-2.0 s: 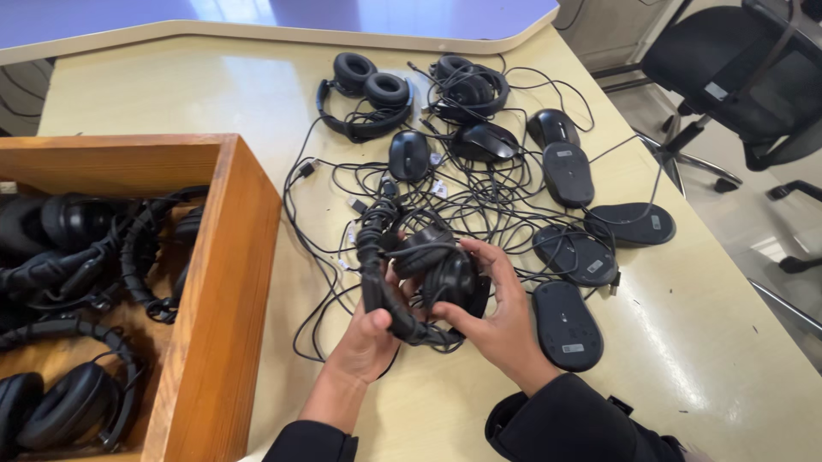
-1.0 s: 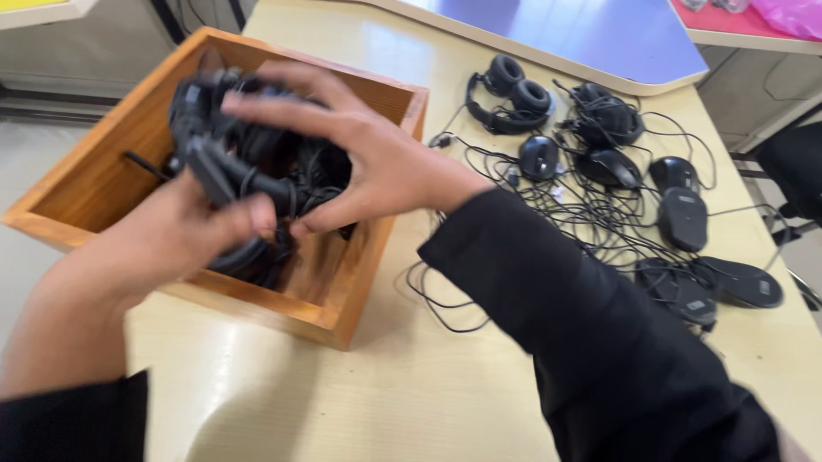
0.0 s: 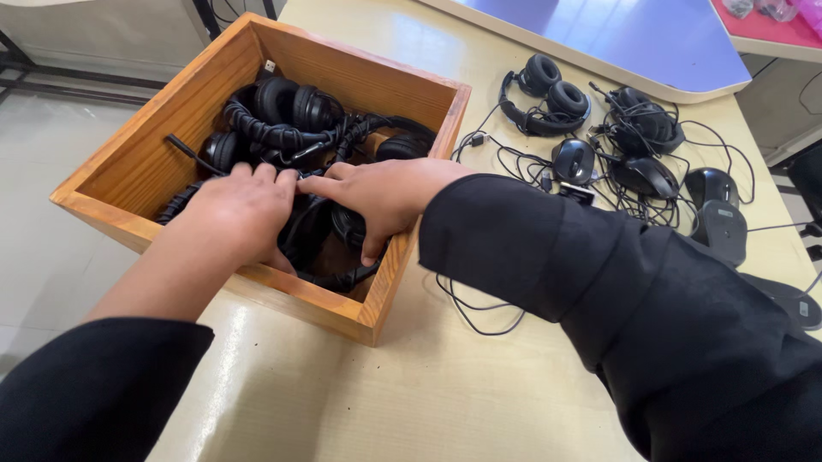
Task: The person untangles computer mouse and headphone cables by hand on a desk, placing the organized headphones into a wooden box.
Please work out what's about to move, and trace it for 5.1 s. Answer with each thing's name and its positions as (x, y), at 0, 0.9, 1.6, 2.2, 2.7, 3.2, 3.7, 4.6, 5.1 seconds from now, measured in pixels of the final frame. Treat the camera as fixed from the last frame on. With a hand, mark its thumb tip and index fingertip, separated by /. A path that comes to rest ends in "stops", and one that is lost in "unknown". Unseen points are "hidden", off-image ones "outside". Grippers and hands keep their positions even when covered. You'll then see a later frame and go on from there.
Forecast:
black headphones with cable-wrapped band: (302, 221) (300, 200) (274, 203) stops
black wired mouse: (573, 162) (573, 162) (573, 162) (573, 162) (562, 169) (533, 194) (580, 216) outside (793, 366)
left hand: (279, 282)/(286, 177) (314, 219)/(261, 121) (477, 181)/(472, 169) (546, 231)/(538, 212) (533, 230)/(533, 214) (543, 210)/(504, 178) (577, 236)/(576, 179) (597, 214)/(602, 210) (540, 204)/(563, 218)
right hand: (377, 265)/(299, 181) (309, 148)/(320, 106) (519, 207)/(546, 165) (576, 217)/(586, 203) (537, 188)/(586, 158) (552, 230)/(585, 183) (559, 227)/(584, 199) outside (566, 241)/(564, 233)

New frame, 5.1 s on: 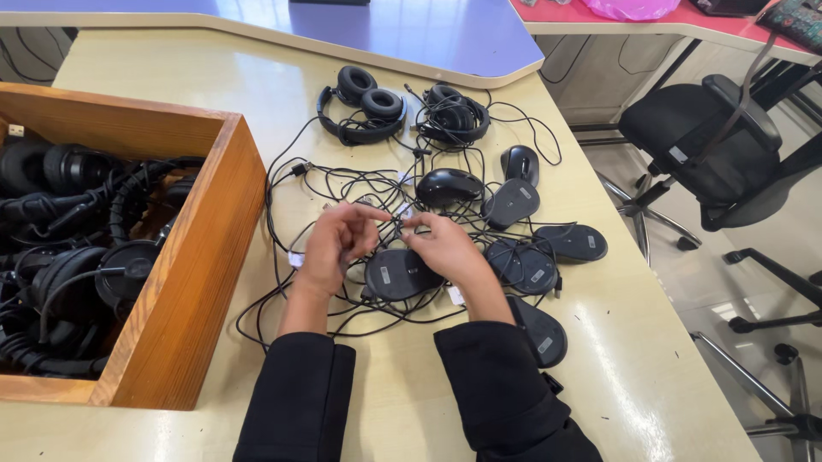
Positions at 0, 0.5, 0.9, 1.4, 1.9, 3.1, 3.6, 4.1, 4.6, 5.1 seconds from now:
black wired mouse: (511, 203) (511, 203) (511, 203) (511, 203) (511, 203) (418, 150) (420, 151) (425, 188) (355, 184) (355, 184)
left hand: (354, 209)/(383, 216) (421, 235)/(412, 234) (383, 208)/(389, 217) (395, 227)/(394, 253) (412, 247)/(418, 232) (425, 228)/(405, 198) (426, 271)/(430, 272) (356, 194)/(371, 189) (299, 197)/(296, 187) (416, 223)/(415, 206)
right hand: (401, 235)/(403, 227) (429, 224)/(432, 221) (483, 182)/(484, 184) (456, 249)/(453, 238) (428, 269)/(427, 270) (459, 157)/(443, 169) (447, 170)/(435, 173) (426, 222)/(418, 218) (430, 300)/(417, 285) (435, 189)/(423, 182)

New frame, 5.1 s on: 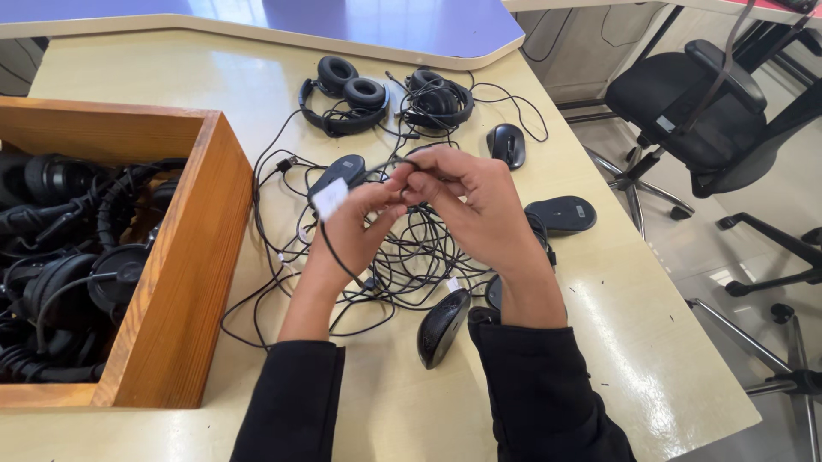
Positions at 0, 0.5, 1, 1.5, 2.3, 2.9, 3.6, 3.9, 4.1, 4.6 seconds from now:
black headset with microphone: (344, 99) (344, 99) (344, 99) (344, 99) (344, 99) (344, 99) (344, 99) (344, 99) (344, 99) (337, 129)
left hand: (401, 212)/(399, 195) (337, 173)/(348, 175) (297, 161)/(302, 155) (318, 200)/(318, 201) (318, 202)/(315, 194) (304, 226)/(316, 216) (282, 221)/(276, 200) (266, 230)/(267, 202) (236, 197)/(237, 171) (279, 137)/(283, 149)
right hand: (416, 175)/(404, 169) (424, 207)/(422, 186) (453, 189)/(453, 177) (479, 211)/(482, 202) (381, 296)/(384, 293) (401, 242)/(397, 242) (362, 325)/(345, 311) (356, 329)/(334, 300) (366, 279)/(365, 238) (409, 239)/(412, 207)

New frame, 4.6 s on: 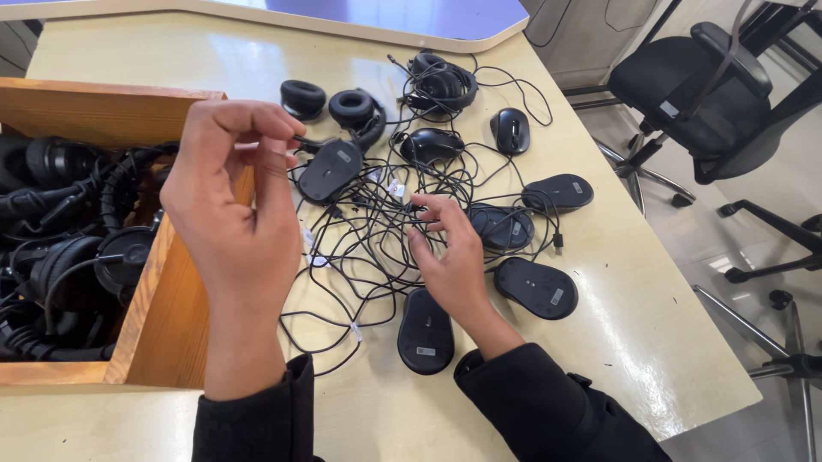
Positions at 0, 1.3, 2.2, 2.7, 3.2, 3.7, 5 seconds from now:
black headset with microphone: (334, 118) (337, 128) (389, 130) (400, 184) (372, 173) (372, 182) (373, 183)
black wired mouse: (425, 331) (425, 331) (425, 331) (425, 331) (425, 331) (425, 331) (439, 242)
black wired mouse: (330, 171) (388, 193) (394, 162) (398, 143) stops
left hand: (274, 125)/(279, 137) (362, 164)/(342, 151) (404, 183)/(377, 162) (381, 229)/(359, 205) (384, 222)/(370, 212) (386, 238)/(372, 225) (362, 222)/(366, 222)
right hand: (409, 230)/(412, 197) (375, 202)/(389, 188) (359, 160)/(366, 158) (402, 181)/(409, 154) (401, 255)/(400, 233) (450, 243)/(450, 233) (467, 226)/(453, 208)

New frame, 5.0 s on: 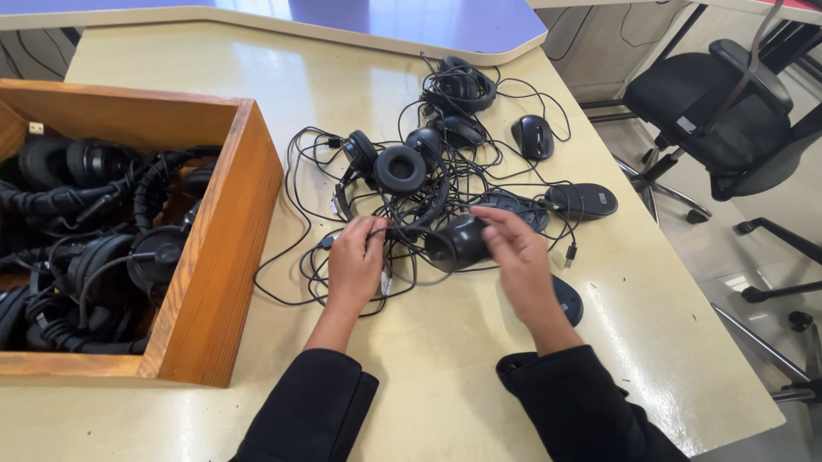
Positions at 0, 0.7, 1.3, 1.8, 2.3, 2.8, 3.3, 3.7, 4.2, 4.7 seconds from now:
black headset with microphone: (392, 184) (388, 185) (389, 188) (388, 201) (390, 196) (449, 143) (439, 180) (428, 217) (446, 205) (446, 163)
black wired mouse: (460, 243) (468, 277) stops
left hand: (382, 221)/(386, 222) (394, 235)/(384, 219) (409, 254)/(400, 212) (415, 264)/(424, 251) (376, 264)/(378, 230) (453, 338)/(481, 281) (433, 266)/(442, 192) (370, 187)/(390, 182) (402, 276)/(413, 271) (439, 318)/(466, 302)
right hand: (485, 229)/(472, 211) (501, 235)/(492, 227) (483, 236)/(473, 230) (455, 232)/(445, 219) (444, 180)/(447, 165) (525, 117)/(511, 115) (481, 144)/(465, 142) (464, 158)/(443, 154) (504, 136)/(481, 129) (512, 134)/(499, 123)

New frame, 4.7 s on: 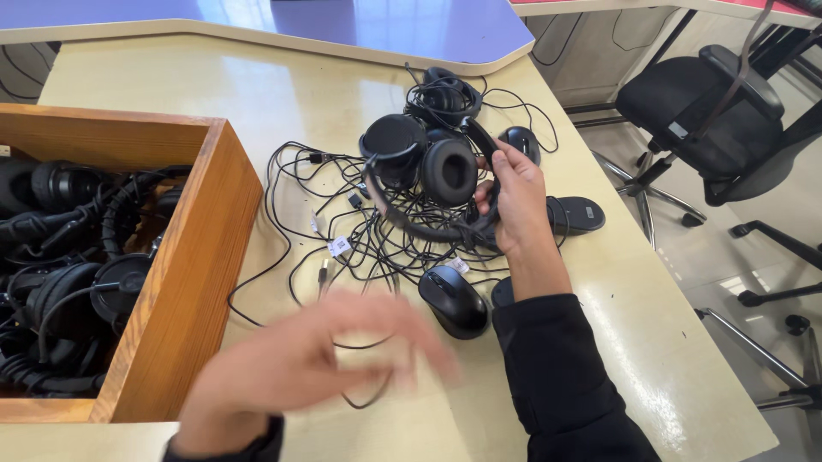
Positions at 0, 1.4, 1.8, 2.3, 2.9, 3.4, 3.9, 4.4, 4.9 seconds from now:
black headset with microphone: (430, 180) (389, 249) (377, 255) (394, 262) (395, 280) (387, 233) (410, 253) (411, 263) (390, 172)
left hand: (410, 361)/(438, 344) (313, 210)/(319, 225) (322, 217)/(324, 218) (340, 232)/(338, 218) (354, 283)/(362, 269) (341, 254)/(346, 238) (349, 268)/(362, 230) (355, 266)/(364, 226) (335, 230)/(327, 197)
right hand: (497, 151)/(484, 139) (431, 251)/(452, 229) (325, 332)/(354, 304) (449, 248)/(432, 247) (463, 241)/(455, 235) (464, 258)/(460, 248) (487, 263)/(478, 260) (472, 289)/(463, 286) (409, 294)/(400, 275)

